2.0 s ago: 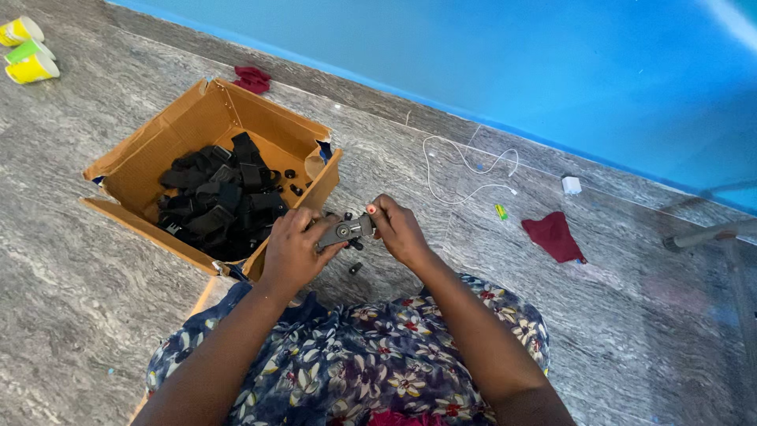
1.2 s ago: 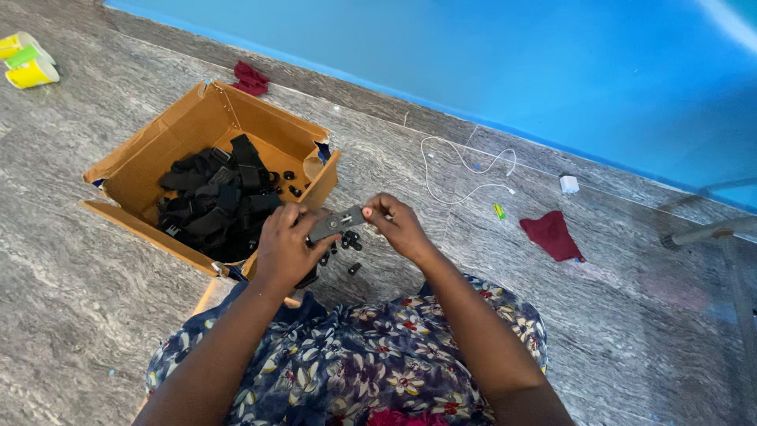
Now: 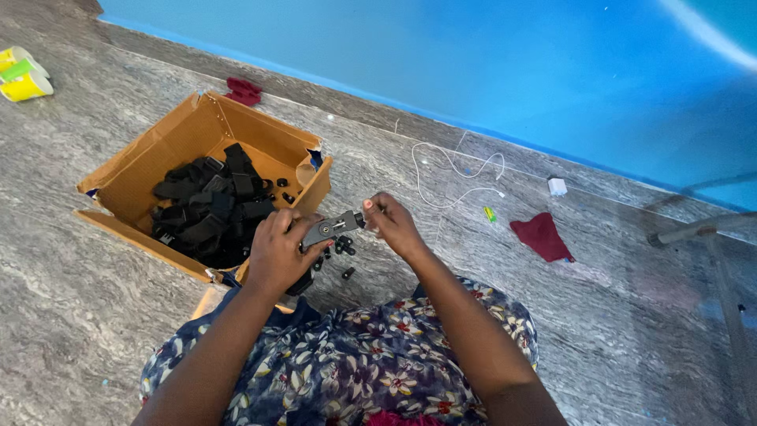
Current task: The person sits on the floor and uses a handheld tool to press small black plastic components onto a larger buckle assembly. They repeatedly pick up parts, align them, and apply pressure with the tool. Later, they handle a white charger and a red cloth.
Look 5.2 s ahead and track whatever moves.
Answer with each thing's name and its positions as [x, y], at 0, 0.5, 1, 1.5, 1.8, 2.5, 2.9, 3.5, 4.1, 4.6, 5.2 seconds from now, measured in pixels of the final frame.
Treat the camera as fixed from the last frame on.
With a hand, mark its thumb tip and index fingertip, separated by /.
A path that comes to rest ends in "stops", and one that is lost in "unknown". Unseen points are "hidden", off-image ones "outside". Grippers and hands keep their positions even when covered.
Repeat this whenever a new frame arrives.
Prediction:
right hand: [368, 206]/[371, 213] [367, 209]/[368, 225] [358, 212]/[366, 228] [359, 212]/[363, 225] [372, 202]/[367, 206] [359, 217]/[359, 211] [358, 215]/[358, 212] [369, 207]/[367, 205] [359, 205]/[360, 214] [359, 208]/[362, 216] [363, 213]/[364, 209]

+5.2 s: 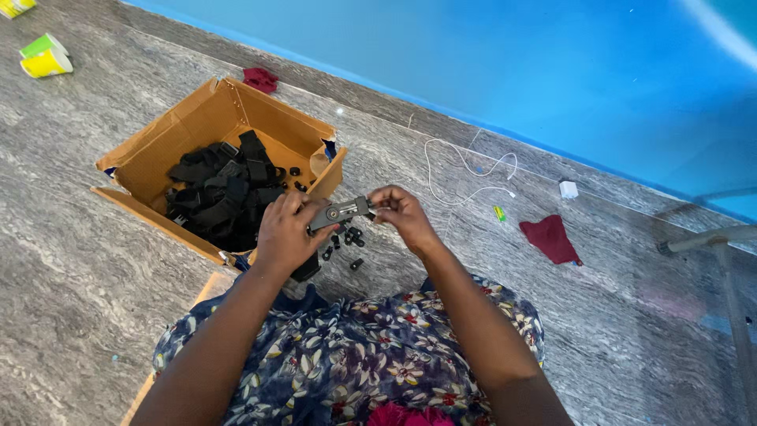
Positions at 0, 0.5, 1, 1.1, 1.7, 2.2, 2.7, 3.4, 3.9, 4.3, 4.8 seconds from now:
black phone clamp mount with strap: [332, 213] [331, 213] [331, 212] [332, 214] [336, 217] [335, 215] [336, 216] [337, 220] stops
left hand: [334, 229]/[323, 203] [335, 229]/[324, 203] [334, 228]/[324, 204] [335, 229]/[324, 204] [335, 232]/[329, 205] [336, 230]/[326, 205] [335, 233]/[327, 206] [337, 237]/[330, 209] [346, 240]/[333, 216] [344, 236]/[331, 214] [341, 237]/[325, 215]
right hand: [374, 207]/[376, 203] [379, 202]/[380, 198] [381, 203]/[383, 196] [386, 196]/[384, 199] [375, 197]/[376, 214] [377, 194]/[376, 210] [375, 197]/[377, 210] [374, 205]/[373, 199] [369, 203]/[377, 209] [376, 198]/[376, 210] [378, 202]/[379, 217]

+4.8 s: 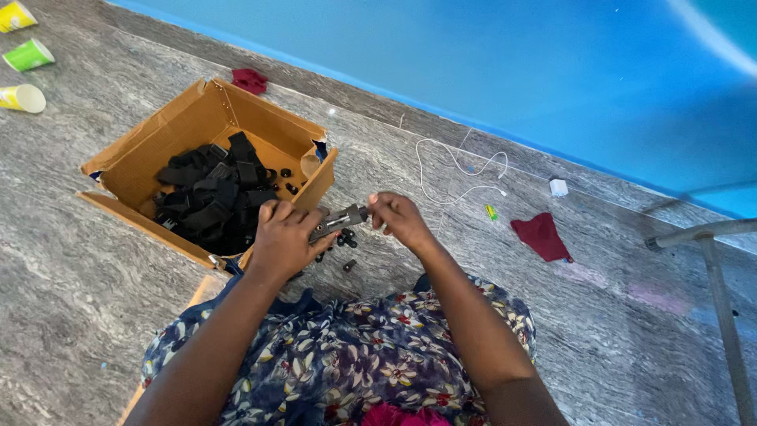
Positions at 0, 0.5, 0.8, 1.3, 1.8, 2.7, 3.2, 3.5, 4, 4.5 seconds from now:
black phone clamp mount with strap: [330, 224] [330, 225] [328, 223] [330, 222] [327, 219] [374, 256] [362, 261] [369, 271] [390, 261] [389, 253]
black pronged clamp jaw: [354, 214] [355, 216] [354, 213] [355, 215] [350, 211] [384, 233] [370, 231] [365, 242] [385, 217] [386, 215]
left hand: [334, 236]/[318, 214] [336, 237]/[320, 214] [335, 237]/[321, 214] [333, 237]/[319, 215] [332, 233]/[315, 214] [393, 266]/[369, 251] [391, 274]/[358, 262] [396, 276]/[375, 265] [374, 236]/[405, 244] [375, 227]/[400, 236]
right hand: [371, 201]/[373, 216] [366, 206]/[372, 223] [373, 204]/[373, 202] [378, 199]/[377, 201] [369, 206]/[373, 205] [384, 215]/[386, 201] [370, 227]/[379, 216] [374, 236]/[370, 225] [385, 199]/[377, 197] [382, 201]/[388, 190]

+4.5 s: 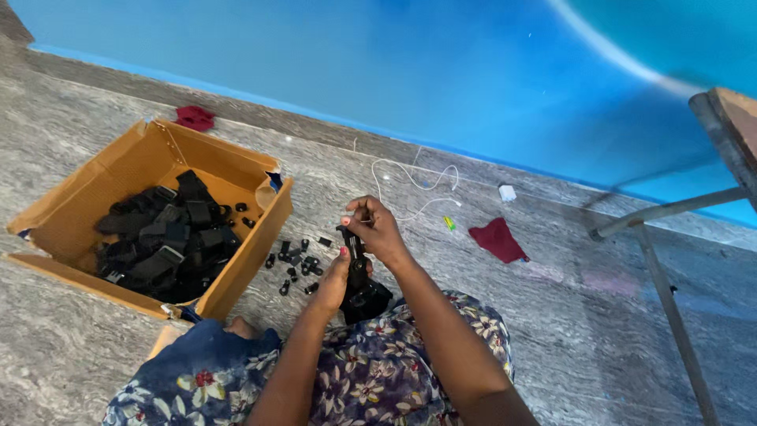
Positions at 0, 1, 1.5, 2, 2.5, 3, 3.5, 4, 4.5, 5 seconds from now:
black phone clamp mount with strap: [358, 272] [357, 277] [358, 277] [357, 277] [357, 277] [358, 277] [356, 276] [332, 269] [317, 237] [311, 235]
black pronged clamp jaw: [351, 235] [358, 242] [357, 241] [356, 240] [355, 240] [357, 240] [354, 238] [355, 229] [344, 228] [338, 217]
left hand: [342, 249]/[368, 253] [346, 250]/[368, 262] [335, 251]/[368, 262] [334, 251]/[366, 263] [334, 250]/[365, 263] [335, 251]/[367, 263] [343, 251]/[364, 263] [343, 237]/[345, 257] [316, 247]/[324, 220] [317, 246]/[306, 225]
right hand: [346, 222]/[351, 211] [349, 228]/[350, 216] [347, 228]/[349, 213] [348, 226]/[345, 213] [348, 227]/[345, 214] [347, 228]/[347, 213] [348, 225]/[349, 214] [358, 219]/[360, 218] [359, 231]/[364, 233] [357, 230]/[356, 221]

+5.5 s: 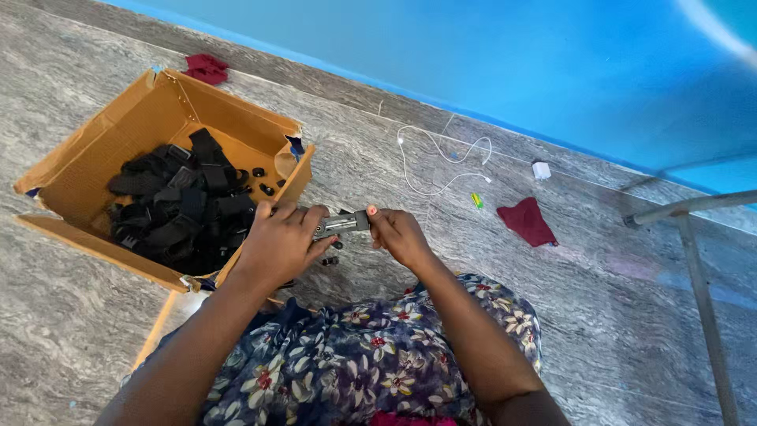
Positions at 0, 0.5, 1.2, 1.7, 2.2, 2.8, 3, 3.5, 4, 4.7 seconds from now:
black phone clamp mount with strap: [324, 227] [315, 227] [311, 230] [293, 224] [292, 225] [286, 227] [305, 240] [311, 245] [292, 236] [294, 236]
black pronged clamp jaw: [360, 220] [356, 218] [343, 257] [343, 257] [343, 257] [343, 257] [343, 257] [343, 257] [343, 257] [358, 206]
left hand: [332, 241]/[317, 213] [328, 239]/[311, 213] [329, 244]/[311, 217] [318, 228]/[294, 199] [316, 227]/[292, 199] [305, 214]/[283, 191] [278, 199]/[299, 195] [301, 211]/[316, 195] [261, 188]/[289, 205] [270, 201]/[298, 201]
right hand: [372, 211]/[376, 238] [377, 208]/[372, 211] [363, 221]/[361, 217] [358, 283]/[354, 283] [352, 328]/[345, 325] [338, 235]/[335, 228] [340, 225]/[331, 211] [328, 261]/[324, 215] [354, 246]/[353, 223] [382, 190]/[365, 194]

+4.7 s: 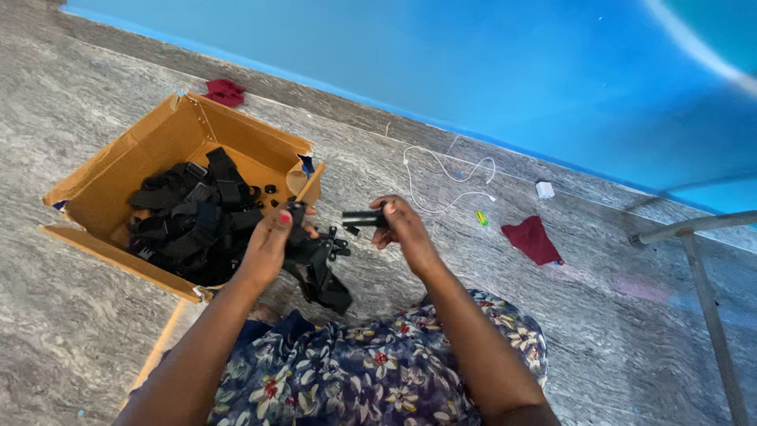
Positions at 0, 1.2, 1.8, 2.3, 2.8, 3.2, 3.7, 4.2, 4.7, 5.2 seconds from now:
black phone clamp mount with strap: [306, 245] [327, 237] [331, 235] [331, 237] [328, 238] stops
left hand: [285, 211]/[311, 212] [342, 251]/[330, 223] [344, 251]/[335, 220] [345, 252]/[335, 220] [340, 249]/[329, 223] [335, 248]/[321, 220] stops
right hand: [391, 203]/[375, 207] [379, 210]/[374, 221] [384, 207]/[374, 223] [379, 209]/[375, 221] [380, 210]/[369, 227] [378, 218]/[376, 211] [379, 213]/[379, 216] [385, 215]/[384, 205] [378, 213]/[378, 213] [376, 220]/[376, 211]

